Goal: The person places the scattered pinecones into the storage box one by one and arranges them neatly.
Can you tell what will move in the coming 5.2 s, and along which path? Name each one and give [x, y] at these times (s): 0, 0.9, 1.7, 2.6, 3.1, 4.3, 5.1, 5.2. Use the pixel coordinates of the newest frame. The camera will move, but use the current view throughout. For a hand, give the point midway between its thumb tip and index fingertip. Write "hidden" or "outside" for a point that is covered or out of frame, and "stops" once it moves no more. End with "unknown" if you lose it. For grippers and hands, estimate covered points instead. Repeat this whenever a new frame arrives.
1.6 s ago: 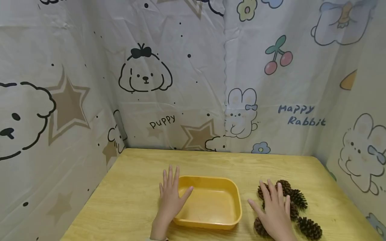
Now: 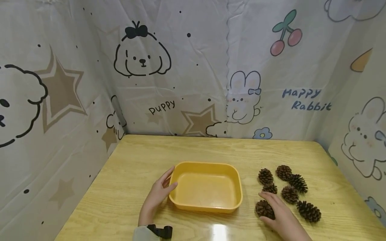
small round brown pinecone: [264, 210] [266, 209] [268, 200] [268, 193] [261, 189] [235, 180] [218, 178] [216, 178]
right hand: [255, 204] [257, 206] [260, 196] [263, 187] [256, 184] [233, 177] [216, 176] [214, 175]

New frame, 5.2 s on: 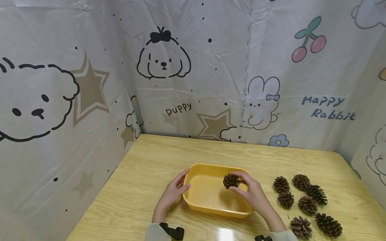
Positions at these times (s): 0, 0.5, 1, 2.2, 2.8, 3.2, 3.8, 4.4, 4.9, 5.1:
small round brown pinecone: [231, 181] [221, 179] [212, 178] [201, 180] stops
right hand: [229, 179] [219, 177] [209, 175] [198, 178] [197, 181] [196, 181] [200, 178] [220, 179] [250, 177] [260, 178]

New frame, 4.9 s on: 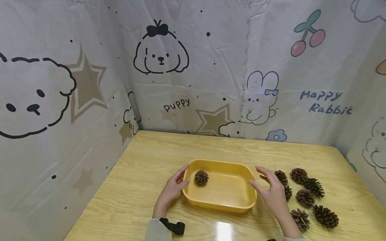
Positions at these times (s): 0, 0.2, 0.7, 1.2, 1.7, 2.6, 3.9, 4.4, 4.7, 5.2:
small dark brown pinecone: [287, 193] [287, 193] [287, 193] [287, 193] [285, 192] [286, 192] [285, 188] [280, 185] [275, 183] [268, 180]
right hand: [249, 172] [259, 173] [271, 175] [281, 179] [279, 186] [280, 188] [279, 184] [275, 181] [270, 179] [264, 175]

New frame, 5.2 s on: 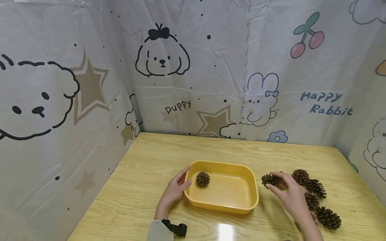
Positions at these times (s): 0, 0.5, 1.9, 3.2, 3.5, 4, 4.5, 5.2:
small dark brown pinecone: [270, 181] [259, 178] [228, 177] [215, 180] stops
right hand: [265, 176] [255, 174] [223, 175] [211, 178] [211, 178] [212, 178] [212, 179] [218, 178]

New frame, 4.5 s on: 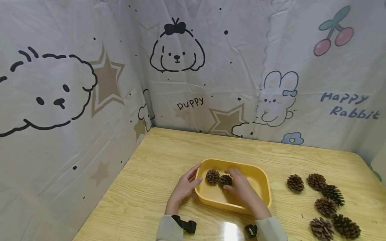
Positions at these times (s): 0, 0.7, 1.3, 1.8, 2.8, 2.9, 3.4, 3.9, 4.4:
right hand: [223, 178] [230, 177] [245, 177] [264, 182] [302, 198] [305, 200] [315, 210] [314, 217] [315, 218]

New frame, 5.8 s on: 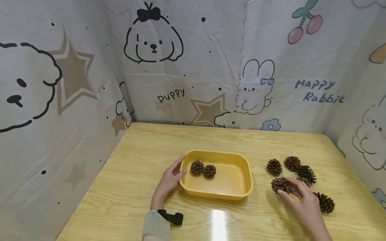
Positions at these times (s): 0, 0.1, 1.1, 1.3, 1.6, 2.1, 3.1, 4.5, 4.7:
gray-brown open-scaled pinecone: [281, 186] [279, 185] [255, 170] [250, 169] [241, 169] [231, 169] [221, 170] stops
right hand: [277, 181] [276, 180] [253, 168] [248, 166] [239, 166] [229, 167] [217, 168] [222, 165] [227, 164]

